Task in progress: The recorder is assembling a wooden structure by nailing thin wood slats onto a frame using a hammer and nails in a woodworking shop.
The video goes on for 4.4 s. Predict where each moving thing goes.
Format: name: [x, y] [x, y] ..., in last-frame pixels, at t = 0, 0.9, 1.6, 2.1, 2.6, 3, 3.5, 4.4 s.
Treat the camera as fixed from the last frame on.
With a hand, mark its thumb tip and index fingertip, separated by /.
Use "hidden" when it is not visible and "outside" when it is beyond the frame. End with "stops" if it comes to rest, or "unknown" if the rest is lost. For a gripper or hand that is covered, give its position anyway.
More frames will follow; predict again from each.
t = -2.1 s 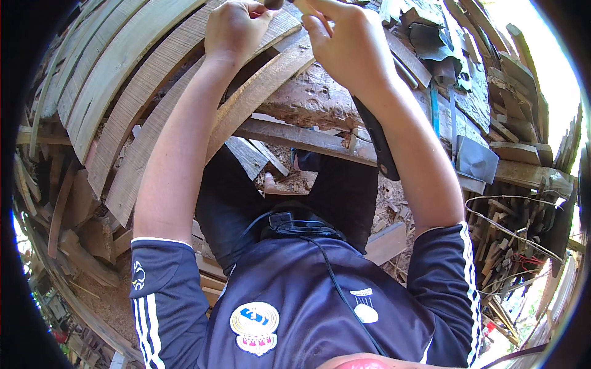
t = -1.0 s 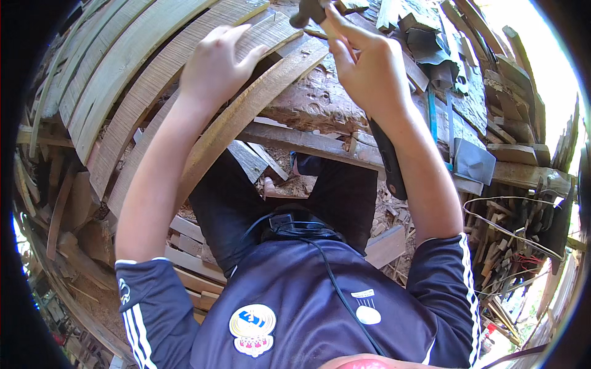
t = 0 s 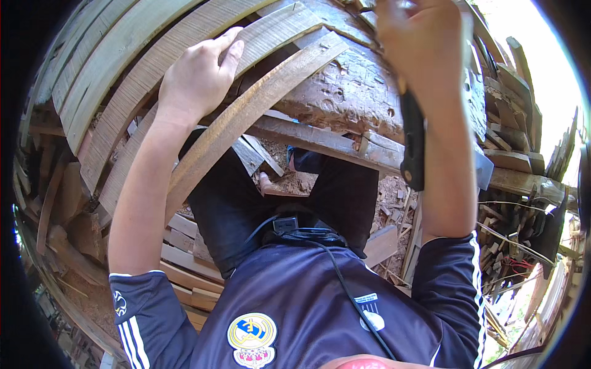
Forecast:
claw hammer with wooden handle and black grip: [404, 83] [402, 85] [405, 79] [379, 88] [404, 166] stops
left hand: [239, 44]/[235, 28] [247, 40]/[244, 26] [243, 44]/[236, 31] [238, 43]/[235, 28] [332, 69]/[332, 63] [367, 78]/[362, 73] [374, 78]/[368, 68] [301, 14]/[298, 10]
right hand: outside outside outside [349, 25]/outside [407, 132]/[422, 110] [406, 139]/[422, 117] stops

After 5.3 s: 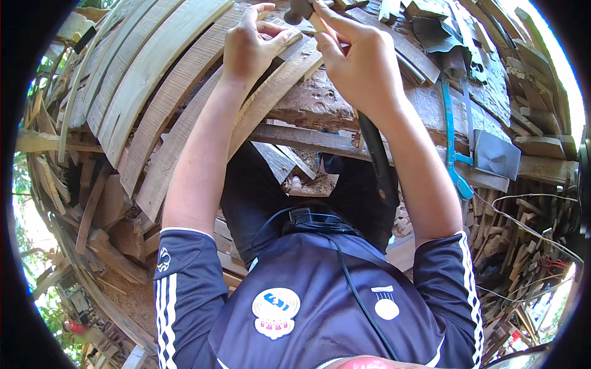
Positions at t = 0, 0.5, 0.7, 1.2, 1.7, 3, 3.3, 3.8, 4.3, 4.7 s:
claw hammer with wooden handle and black grip: [356, 97] [363, 98] [374, 108] [353, 105] [361, 98] [365, 94] [363, 97] [367, 111] [414, 155] [412, 152]
left hand: [294, 30]/[278, 9] [288, 34]/[273, 11] [291, 41]/[269, 9] [272, 60]/[250, 39] [273, 58]/[250, 36] [271, 57]/[250, 38] [268, 58]/[248, 38] [267, 58]/[249, 37] [338, 60]/[337, 47] [357, 55]/[352, 51]
right hand: [322, 37]/[317, 2] [331, 35]/[325, 1] [348, 50]/[347, 22] [311, 44]/[305, 13] [323, 33]/[317, 15] [319, 26]/[323, 23] [320, 38]/[318, 32] [333, 54]/[326, 20] [424, 120]/[438, 100] [416, 124]/[431, 99]

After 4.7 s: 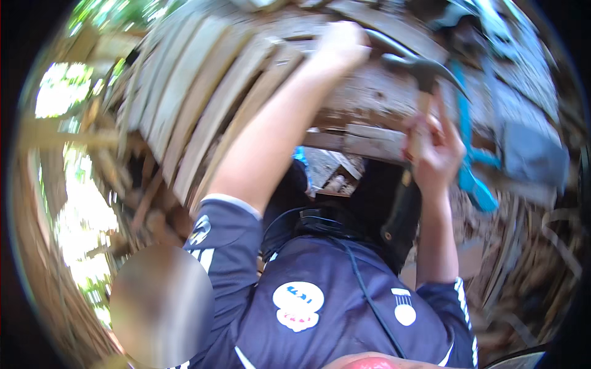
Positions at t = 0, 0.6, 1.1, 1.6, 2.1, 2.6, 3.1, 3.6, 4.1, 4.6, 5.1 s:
claw hammer with wooden handle and black grip: [416, 152] [420, 156] [420, 150] [430, 149] [428, 148] [428, 145] [427, 146] [430, 145] [322, 149] [236, 141] [232, 148]
wooden slatted panel: [201, 97] [201, 97] [214, 86] [208, 76] [203, 64] [202, 74] stops
small steel nail: hidden hidden hidden hidden hidden [188, 133] [196, 120] [202, 115] stops
left hand: [365, 50]/[362, 47] [357, 52]/[354, 47] [178, 194]/[184, 185] [189, 165]/[193, 157] [189, 134]/[197, 128] [188, 132]/[191, 128] [201, 116]/[203, 109] [209, 111]/[208, 108] [210, 109]/[208, 107] [213, 108]/[205, 105] [216, 111]/[198, 109]
right hand: [420, 119]/[438, 88] [429, 121]/[444, 89] [424, 118]/[442, 86] [431, 114]/[449, 85] [428, 113]/[444, 85] [429, 113]/[444, 82] [427, 110]/[444, 81] [430, 108]/[446, 80] [303, 131]/[304, 93] [205, 121]/[189, 98] [204, 127]/[186, 111]

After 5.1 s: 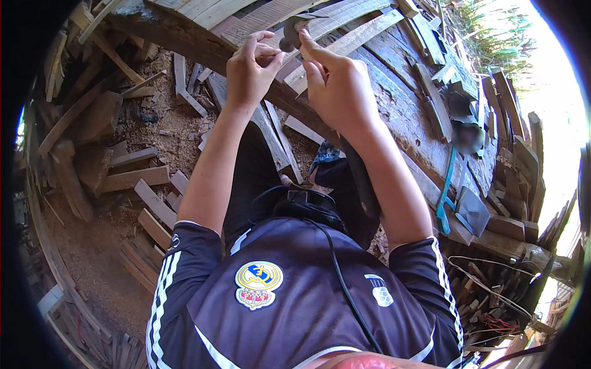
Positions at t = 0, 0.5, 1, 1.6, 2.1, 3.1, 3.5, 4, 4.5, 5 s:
claw hammer with wooden handle and black grip: [332, 113] [340, 100] [398, 159] [336, 93] [339, 106] [387, 153] [380, 162] [364, 109] [365, 91] [355, 97]
left hand: [281, 54]/[271, 37] [260, 53]/[258, 44] [277, 41]/[267, 41] [284, 53]/[285, 51] [286, 52]/[282, 52] [281, 70]/[255, 45] [278, 71]/[251, 46] [279, 69]/[254, 45] stops
right hand: [311, 68]/[302, 35] [327, 92]/[335, 57] [393, 154]/[410, 132] [312, 84]/[314, 73] [327, 64]/[323, 27] [384, 120]/[386, 109] [378, 140]/[377, 136] [348, 86]/[350, 55] [347, 68]/[347, 23] [344, 71]/[334, 41]

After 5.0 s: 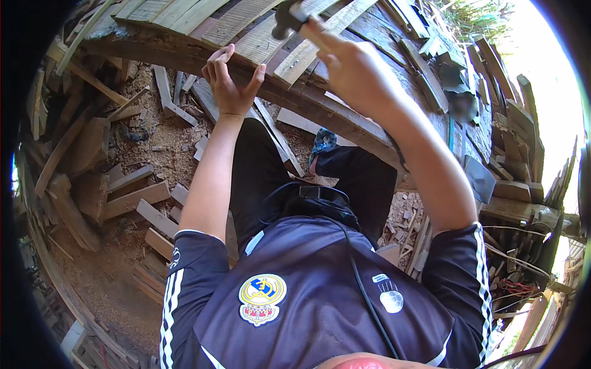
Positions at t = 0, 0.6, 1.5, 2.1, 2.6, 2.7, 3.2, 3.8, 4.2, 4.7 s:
claw hammer with wooden handle and black grip: [346, 78] [379, 64] [354, 76] [337, 82] [326, 94] [335, 90] [423, 137] stops
left hand: [265, 63]/[235, 44] [264, 62]/[236, 45] [267, 64]/[236, 43] [267, 66]/[236, 45] [257, 67]/[229, 49] [250, 66]/[223, 47] [244, 66]/[220, 47] [351, 75]/[350, 68] [361, 65]/[357, 66] [369, 69]/[365, 68]
right hand: [331, 53]/[316, 25] [341, 35]/[337, 3] [337, 59]/[329, 19] [323, 67]/[308, 27] [316, 90]/[301, 38] [328, 89]/[315, 40] [402, 119]/[404, 97] [410, 124]/[418, 116] stops

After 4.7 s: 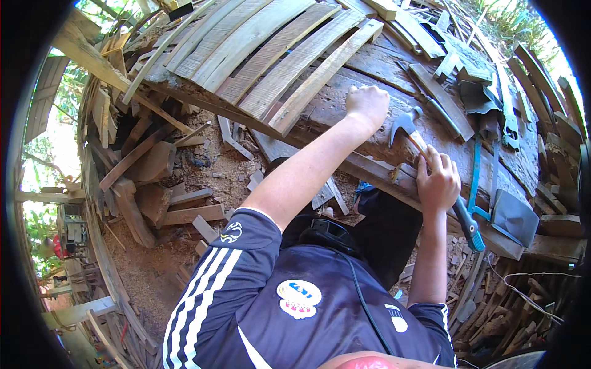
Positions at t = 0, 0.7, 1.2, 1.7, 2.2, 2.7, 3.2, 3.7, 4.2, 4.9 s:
claw hammer with wooden handle and black grip: [436, 173] [439, 173] [438, 171] [439, 172] [442, 171] [442, 169] [417, 160] [311, 119] [295, 119] [318, 126]
left hand: [377, 106]/[376, 105] [281, 123]/[285, 117] [253, 94]/[256, 82] [259, 100]/[259, 88] [257, 108]/[253, 98] [257, 96]/[254, 88] [254, 94]/[252, 89] [260, 95]/[254, 84] [261, 96]/[246, 81] [257, 104]/[239, 94]
right hand: [424, 158]/[431, 148] [425, 158]/[431, 148] [428, 157]/[434, 147] [428, 158]/[434, 148] [433, 159]/[438, 149] [430, 157]/[437, 147] [408, 145]/[414, 135] [285, 99]/[286, 83] [272, 101]/[254, 71] [297, 104]/[285, 72]

